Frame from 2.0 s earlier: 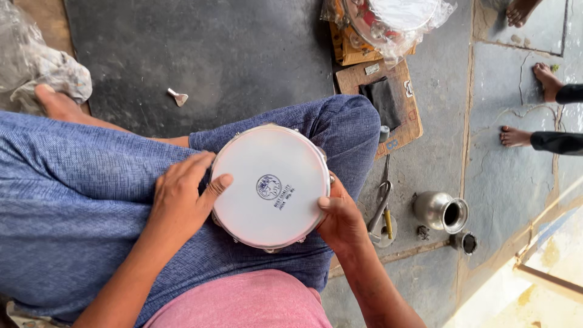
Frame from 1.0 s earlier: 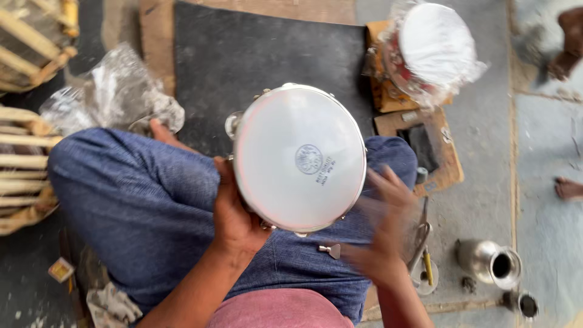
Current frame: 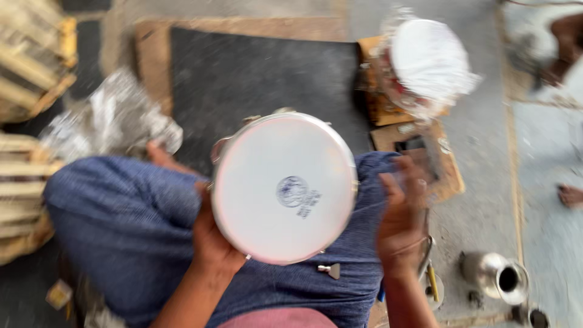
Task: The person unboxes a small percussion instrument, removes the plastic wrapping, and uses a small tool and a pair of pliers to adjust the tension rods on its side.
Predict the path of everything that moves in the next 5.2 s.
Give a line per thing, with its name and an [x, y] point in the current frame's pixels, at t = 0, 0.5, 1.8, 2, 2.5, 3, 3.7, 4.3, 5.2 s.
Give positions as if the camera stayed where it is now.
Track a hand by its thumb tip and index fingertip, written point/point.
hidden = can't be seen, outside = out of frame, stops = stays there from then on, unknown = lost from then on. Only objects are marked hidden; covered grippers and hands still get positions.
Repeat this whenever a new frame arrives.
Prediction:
tambourine with blue logo: [284, 188] [312, 164] [329, 173] [327, 175] [307, 228] [312, 242] [317, 207] [311, 186] [312, 182]
clear plastic bag: [102, 118] [102, 118] [102, 118] [102, 118] [102, 118] [102, 118] [258, 150] [246, 163] [253, 172]
left hand: [202, 188]/[236, 174] [210, 109]/[180, 97] [257, 197]/[260, 164] [262, 202]/[263, 164] [266, 200]/[287, 167] [261, 206]/[291, 174] [262, 220]/[262, 214] [260, 241]/[261, 237] [275, 241]/[276, 235]
right hand: [360, 248]/[393, 172] [356, 147]/[340, 142] [392, 185]/[368, 162] [389, 193]/[369, 168] [335, 243]/[337, 199] [335, 261]/[334, 206] [379, 211]/[366, 183] [367, 192]/[354, 180] [368, 185]/[352, 175]

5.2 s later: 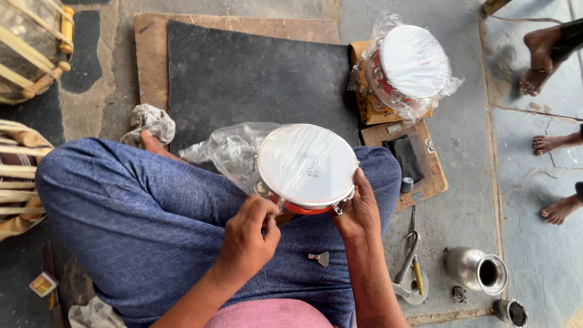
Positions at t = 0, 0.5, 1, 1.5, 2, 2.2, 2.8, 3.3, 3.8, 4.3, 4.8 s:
tambourine with blue logo: [307, 169] [304, 168] [302, 164] [279, 169] [272, 155] [285, 164] [269, 201] [238, 112] hidden hidden hidden
red tambourine with red logo: [413, 63] [413, 63] [413, 63] [413, 63] [413, 63] [413, 63] [413, 63] [413, 63] [413, 63] [411, 79] [400, 82]
clear plastic bag: [251, 157] [248, 160] [262, 150] [258, 139] [268, 135] [294, 151] [290, 192] [250, 111] hidden hidden hidden
clear plastic bag: [411, 69] [411, 69] [411, 69] [411, 69] [411, 69] [411, 69] [411, 69] [411, 69] [411, 69] [411, 83] [414, 87]
left hand: [270, 218]/[271, 210] [266, 220]/[265, 218] [299, 231]/[292, 228] [301, 153]/[292, 141] [303, 188]/[295, 187] [337, 222]/[331, 218] [291, 190]/[269, 187] [277, 172]/[258, 131] [348, 194]/[346, 161] [350, 163]/[349, 138] [332, 82]/[315, 62]
right hand: [360, 171]/[345, 163] [355, 171]/[338, 164] [338, 174]/[335, 163] [294, 198]/[321, 166] [309, 179]/[314, 154] [315, 174]/[310, 153] [340, 199]/[338, 159] [350, 189]/[369, 139] [405, 128]/[433, 111] [421, 104]/[416, 109] [424, 124]/[419, 122]

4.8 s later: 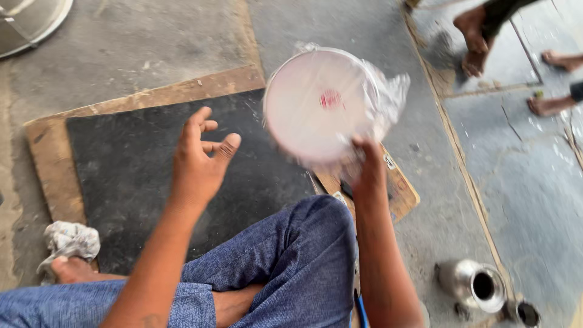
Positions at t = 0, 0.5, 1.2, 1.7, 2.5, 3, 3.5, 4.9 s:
red tambourine with red logo: [321, 107] [232, 194] [155, 323] outside outside outside outside [283, 218]
clear plastic bag: [337, 108] [228, 200] [162, 309] outside outside outside outside [197, 219]
left hand: [237, 137]/[217, 115] [105, 204]/[171, 163] [73, 271]/[114, 278] outside outside outside/[111, 310] [158, 278]/[156, 277] [219, 228]/[215, 230]
right hand: [362, 139]/[358, 135] [319, 295]/[354, 214] [300, 243]/[294, 209] [273, 279]/[263, 252] outside [284, 327]/[256, 305] outside/[297, 272] [380, 214]/[369, 184]

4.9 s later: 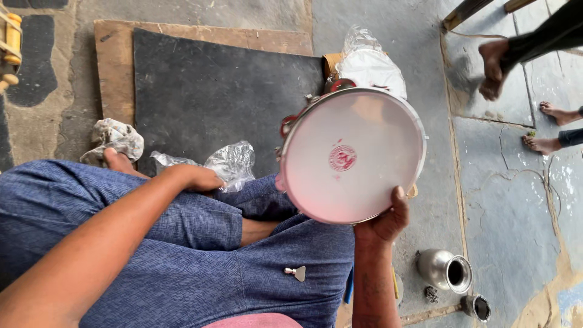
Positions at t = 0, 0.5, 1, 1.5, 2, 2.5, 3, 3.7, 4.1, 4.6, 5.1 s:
red tambourine with red logo: [352, 155] [325, 169] [257, 218] [275, 199] [298, 200] [270, 218] [256, 227] [258, 231] stops
small metal tuning key: [296, 272] [296, 272] [296, 272] [296, 272] [296, 272] [296, 272] [291, 307] [298, 230] [295, 228] [292, 221] [293, 222]
left hand: [224, 185]/[217, 186] [196, 140]/[194, 137] [233, 195]/[211, 154] [253, 260]/[191, 204] [270, 297]/[255, 238] [302, 282]/[312, 212] [280, 252]/[270, 188] [268, 223]/[270, 212] [266, 222]/[269, 213] [264, 212]/[265, 205] [269, 220]/[271, 210]
right hand: [400, 191]/[390, 167] [378, 200]/[366, 176] [310, 237]/[292, 203] [337, 201]/[318, 191] [369, 211]/[350, 196] [303, 220]/[289, 204] [286, 314]/[291, 302] [299, 236]/[304, 226] [295, 233]/[300, 227] [289, 230]/[296, 222] [301, 218]/[302, 219]

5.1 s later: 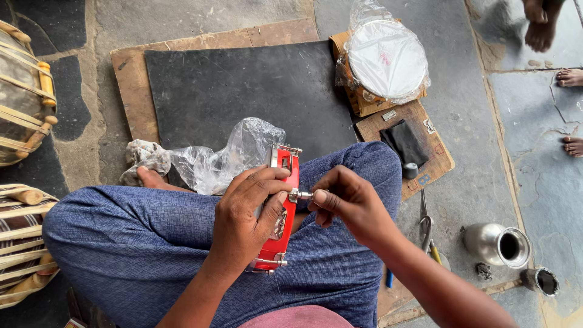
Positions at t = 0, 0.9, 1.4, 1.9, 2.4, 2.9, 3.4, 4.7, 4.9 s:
red tambourine with red logo: [278, 209] [271, 215] [268, 216] [269, 218] [271, 223] [270, 213] [271, 214] [268, 218] [279, 212]
small metal tuning key: [309, 196] [302, 210] [303, 209] [299, 211] [301, 216] [304, 210] [302, 211] [319, 202] [314, 215]
left hand: [285, 196]/[285, 187] [275, 208]/[277, 198] [272, 204]/[274, 195] [269, 213]/[273, 203] [272, 215]/[275, 205] [273, 210]/[275, 200] [275, 209]/[275, 199] [276, 226]/[255, 176] [294, 217]/[268, 179]
right hand: [319, 192]/[321, 194] [307, 221]/[313, 201] [310, 229]/[317, 194] [311, 200]/[313, 226] [311, 204]/[314, 228] [318, 206]/[309, 210] [317, 194]/[315, 224] [325, 206]/[319, 203] [320, 223]/[320, 217]

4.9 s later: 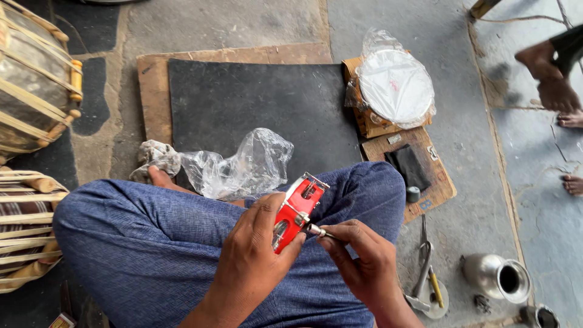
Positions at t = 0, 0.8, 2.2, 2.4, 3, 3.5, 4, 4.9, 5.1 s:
red tambourine with red logo: [287, 226] [306, 214] [311, 210] [310, 211] [311, 209] [309, 212] [297, 221] [295, 223] [301, 223]
small metal tuning key: [320, 232] [327, 315] [327, 315] [327, 315] [327, 315] [327, 315] [327, 315] [335, 299] [347, 260]
blue-handled pliers: hidden [400, 280] [368, 214] [377, 244] [376, 230] [371, 220] [423, 267] [397, 257] [397, 257]
left hand: [301, 233]/[280, 193] [316, 233]/[298, 184] [316, 221]/[304, 175] [315, 221]/[303, 175] [314, 222]/[302, 176] [313, 224]/[302, 180] [295, 246]/[279, 197] [301, 251]/[278, 204] [307, 254]/[285, 205]
right hand: [325, 240]/[326, 234] [389, 267]/[406, 255] [385, 256]/[369, 231] [381, 266]/[373, 247] [381, 265]/[371, 232] [377, 262]/[368, 232] [406, 281]/[434, 254] [346, 305]/[345, 300] [346, 270]/[345, 256]

